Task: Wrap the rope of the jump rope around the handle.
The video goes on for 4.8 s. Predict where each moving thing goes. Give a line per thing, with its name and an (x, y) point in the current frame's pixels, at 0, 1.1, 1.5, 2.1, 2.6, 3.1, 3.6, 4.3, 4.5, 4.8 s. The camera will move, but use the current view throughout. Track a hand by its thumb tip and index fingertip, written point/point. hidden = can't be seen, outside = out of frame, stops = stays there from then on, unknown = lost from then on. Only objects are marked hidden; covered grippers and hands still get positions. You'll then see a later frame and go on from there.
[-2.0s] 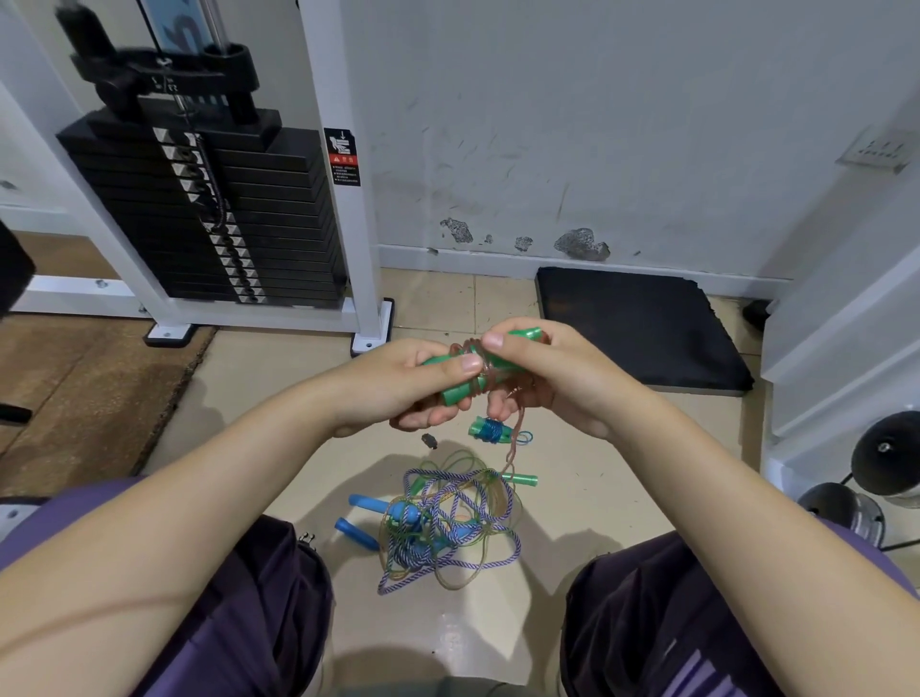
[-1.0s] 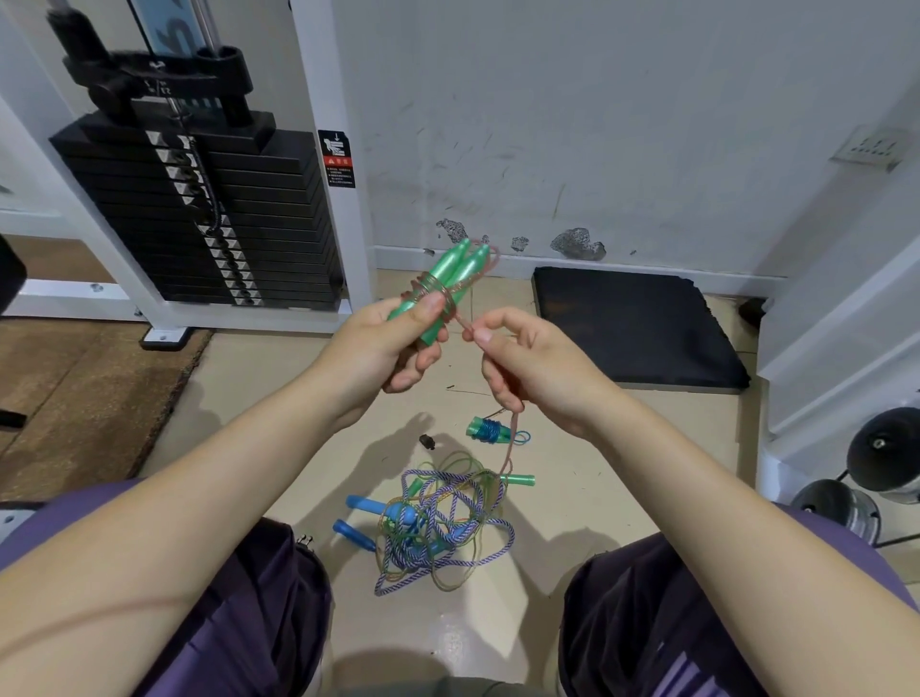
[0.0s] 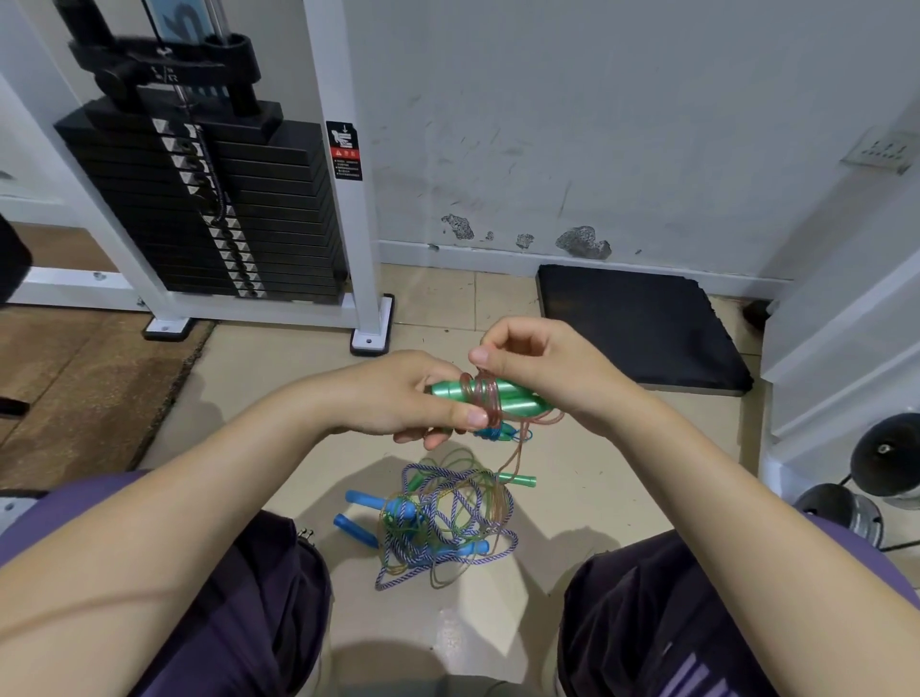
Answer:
red jump rope with green handles: (484, 398) (476, 386) (493, 409) (474, 382) (479, 425) (478, 404) (475, 375) (416, 286) (416, 296) (481, 399)
left hand: (489, 418)/(469, 427) (489, 406)/(450, 421) (492, 433)/(468, 430) (471, 403)/(452, 406) (480, 438)/(443, 452) (475, 424)/(451, 430) (471, 400)/(452, 395) (427, 283)/(420, 322) (427, 302)/(410, 335) (485, 418)/(451, 431)
right hand: (470, 357)/(482, 366) (513, 307)/(506, 330) (499, 328)/(499, 345) (485, 326)/(480, 356) (485, 350)/(483, 326) (480, 358)/(493, 352) (489, 345)/(483, 362) (483, 327)/(490, 372) (465, 336)/(501, 369) (485, 326)/(495, 346)

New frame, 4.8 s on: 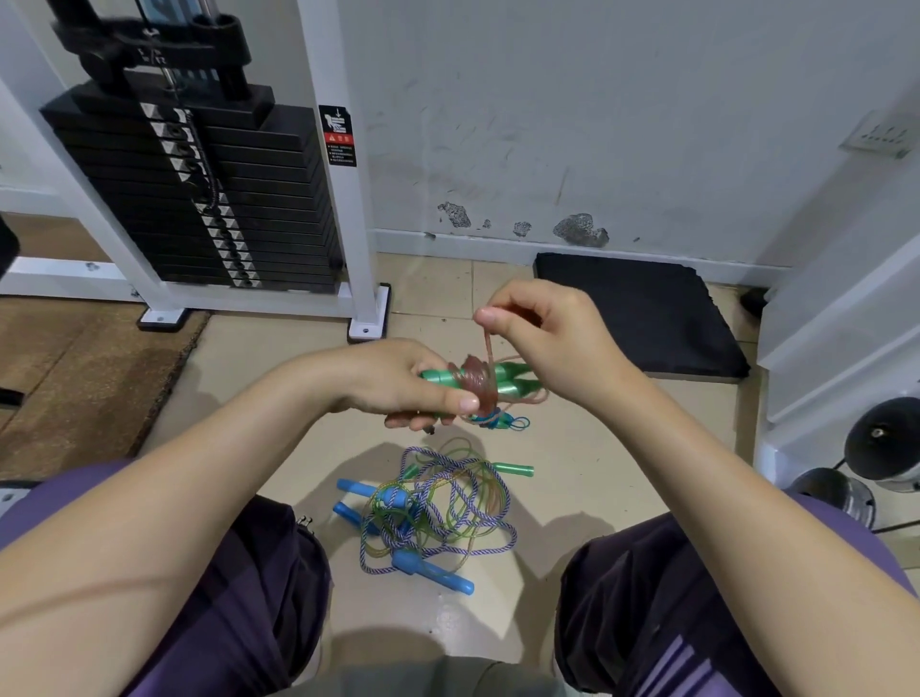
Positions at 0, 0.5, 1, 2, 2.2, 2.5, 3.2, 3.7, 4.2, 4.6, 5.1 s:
red jump rope with green handles: (477, 384) (477, 377) (477, 370) (463, 370) (466, 370) (461, 363) (447, 302) (414, 279) (459, 358) (468, 383) (456, 368)
left hand: (481, 402)/(447, 416) (492, 396)/(459, 416) (499, 392)/(450, 403) (486, 384)/(440, 411) (487, 390)/(447, 405) (479, 386)/(471, 386) (463, 328)/(473, 277) (425, 275)/(419, 273) (469, 375)/(477, 349) (502, 387)/(492, 382) (466, 365)/(478, 357)
right hand: (481, 311)/(491, 331) (462, 313)/(481, 340) (465, 327)/(483, 333) (479, 331)/(492, 341) (470, 331)/(477, 345) (468, 326)/(474, 341) (478, 321)/(465, 315) (473, 328)/(461, 348) (490, 314)/(488, 324) (470, 342)/(476, 341) (491, 311)/(501, 325)

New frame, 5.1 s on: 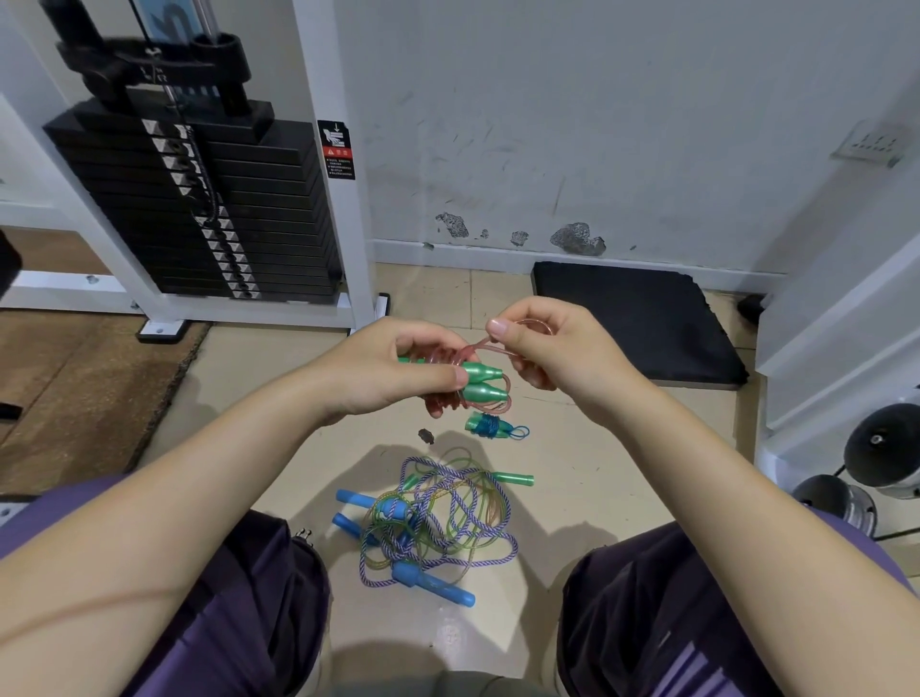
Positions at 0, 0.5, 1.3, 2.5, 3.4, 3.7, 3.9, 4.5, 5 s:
red jump rope with green handles: (454, 379) (470, 407) (447, 397) (434, 402) (424, 356) (422, 353) (426, 358) (444, 377) (445, 375)
left hand: (464, 376)/(476, 369) (501, 424)/(491, 406) (474, 374)/(469, 385) (470, 387)/(450, 397) (441, 335)/(433, 341) (439, 332)/(430, 334) (443, 338)/(435, 340) (459, 378)/(458, 365) (474, 389)/(467, 362)
right hand: (488, 323)/(498, 336) (478, 306)/(488, 317) (480, 343)/(482, 331) (478, 348)/(468, 327) (496, 341)/(476, 372) (485, 374)/(478, 385) (482, 382)/(479, 377) (486, 358)/(486, 355) (469, 369)/(471, 380)

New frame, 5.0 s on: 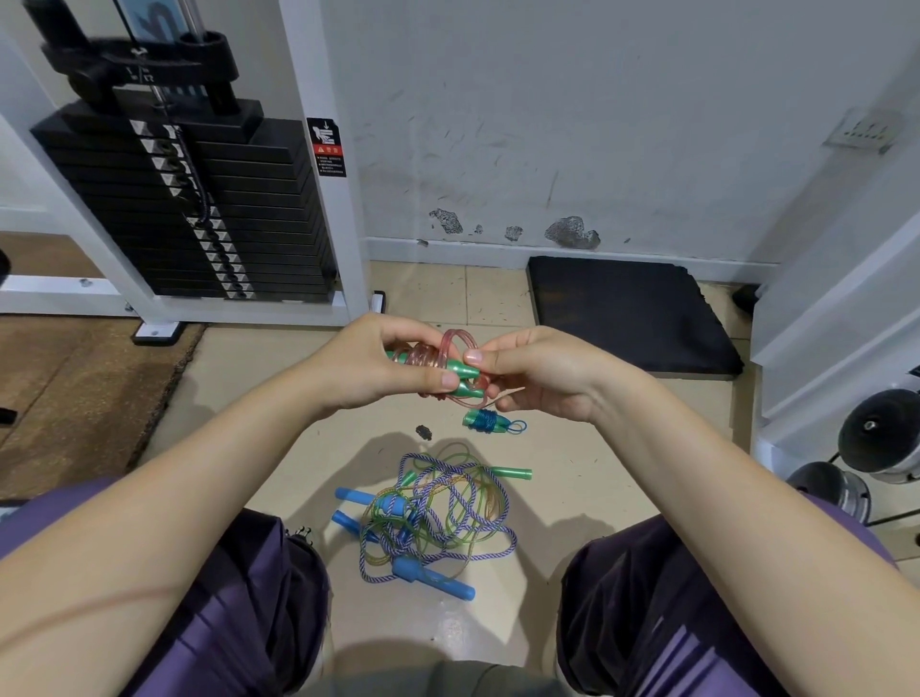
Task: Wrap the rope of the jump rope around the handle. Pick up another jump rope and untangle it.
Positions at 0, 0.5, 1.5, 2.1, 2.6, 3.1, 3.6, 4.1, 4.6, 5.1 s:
red jump rope with green handles: (437, 369) (434, 361) (434, 384) (431, 383) (469, 336) (464, 397) (453, 410) stops
striped jump rope with blue handles: (433, 525) (433, 525) (433, 525) (433, 525) (433, 525) (433, 525) (433, 525) (431, 530) (438, 471) (448, 402)
left hand: (465, 383)/(459, 356) (453, 367)/(466, 327) (460, 366)/(451, 375) (482, 378)/(473, 372) (492, 351)/(472, 335) (462, 403)/(456, 386) (441, 427)/(433, 421) (422, 498)/(414, 491) (419, 438)/(394, 445) (421, 352)/(406, 359)
right hand: (461, 363)/(464, 374) (466, 351)/(472, 373) (503, 296)/(541, 305) (489, 296)/(537, 316) (517, 308)/(548, 328) (504, 387)/(506, 393) (485, 420)/(483, 423) (454, 481)/(464, 474) (452, 447)/(470, 446) (504, 368)/(505, 363)

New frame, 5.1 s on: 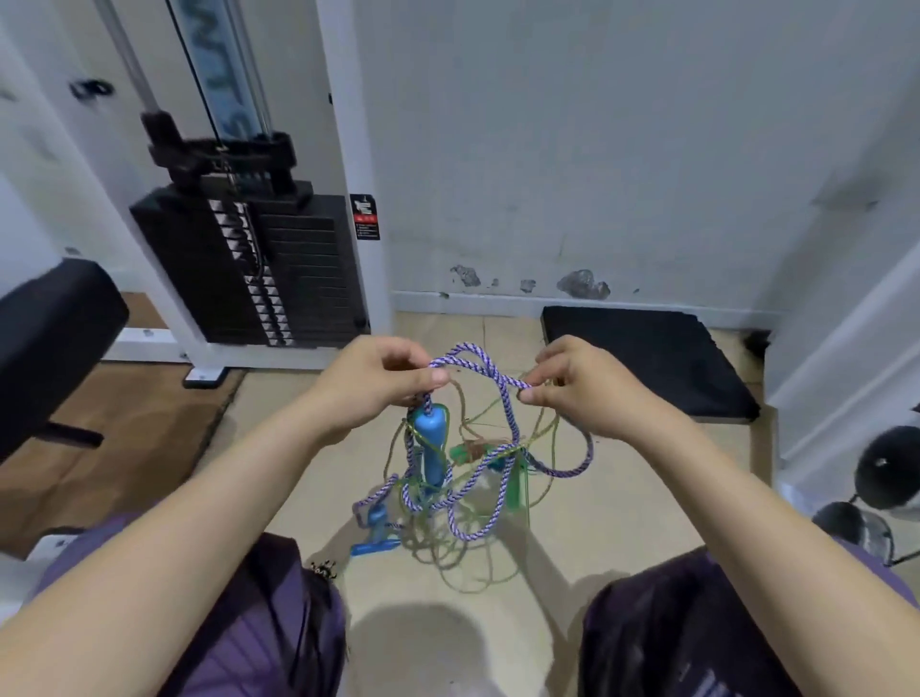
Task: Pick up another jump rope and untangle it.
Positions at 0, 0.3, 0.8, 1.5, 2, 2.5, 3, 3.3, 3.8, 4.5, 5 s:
striped jump rope with blue handles: (467, 424) (469, 425) (478, 435) (502, 426) (513, 425) (514, 437) (492, 436) (475, 418) (473, 433) (468, 429) (453, 427)
tangled thin green jump ropes: (460, 503) (446, 495) (441, 536) (454, 545) stops
left hand: (445, 378)/(432, 386) (445, 373)/(442, 380) (461, 416)/(459, 411) (507, 413)/(495, 407) (509, 414)/(503, 389) (496, 418)/(497, 405) (488, 388)/(492, 396) (444, 337)/(450, 355) (506, 448)/(487, 467) (502, 472)/(498, 463) (487, 378)/(485, 392)
right hand: (515, 395)/(516, 391) (505, 392)/(497, 393) (488, 350)/(490, 370) (523, 340)/(515, 361) (529, 346)/(519, 369) (517, 368)/(508, 370) (507, 384)/(498, 374) (500, 393)/(512, 409) (533, 329)/(519, 347) (522, 350)/(512, 365) (476, 450)/(478, 458)

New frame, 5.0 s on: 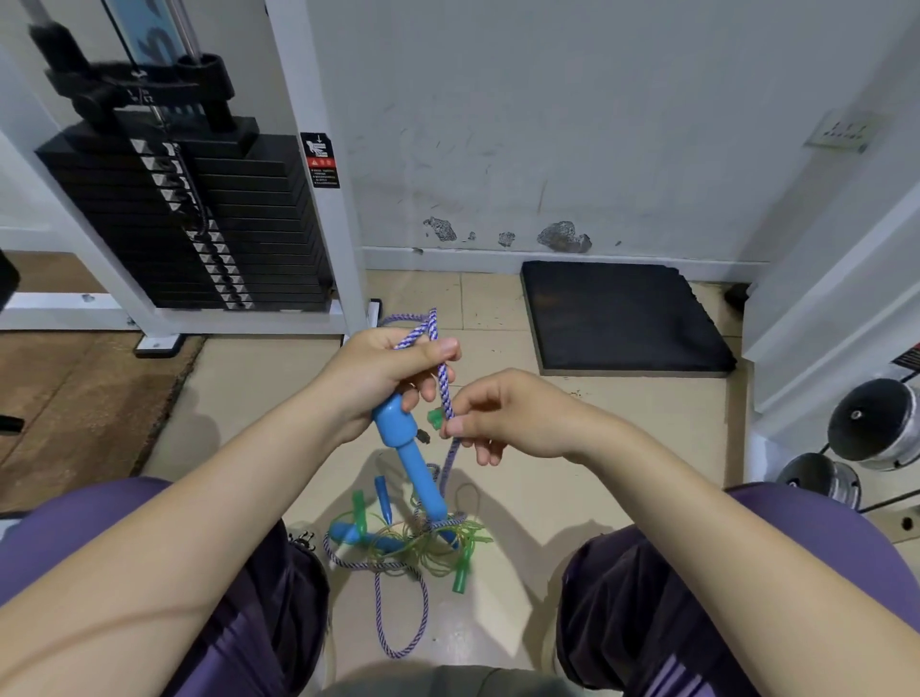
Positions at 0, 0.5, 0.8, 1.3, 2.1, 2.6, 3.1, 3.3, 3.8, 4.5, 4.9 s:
striped jump rope with blue handles: (423, 400) (449, 383) (433, 401) (449, 401) (424, 393) (447, 395) (441, 402) (442, 400) (443, 422) (456, 394) (444, 351)
tangled thin green jump ropes: (423, 543) (423, 543) (423, 543) (423, 543) (423, 543) (424, 524) (420, 505) (419, 501) (438, 503) (446, 471) (427, 422)
left hand: (458, 346)/(458, 361) (458, 397)/(451, 411) (469, 353)/(468, 372) (459, 428)/(450, 428) (449, 355)/(453, 356) (460, 372)/(454, 383) (457, 435)/(455, 423) (448, 417)/(443, 423) (469, 414)/(462, 424) (456, 412)/(445, 406) (414, 347)/(412, 352)
right hand: (449, 425)/(451, 434) (527, 293)/(516, 301) (454, 428)/(450, 419) (496, 315)/(486, 319) (459, 372)/(457, 384) (485, 367)/(482, 354) (480, 337)/(472, 349) (507, 310)/(501, 322) (478, 399)/(471, 385) (496, 327)/(499, 355) (545, 324)/(534, 344)

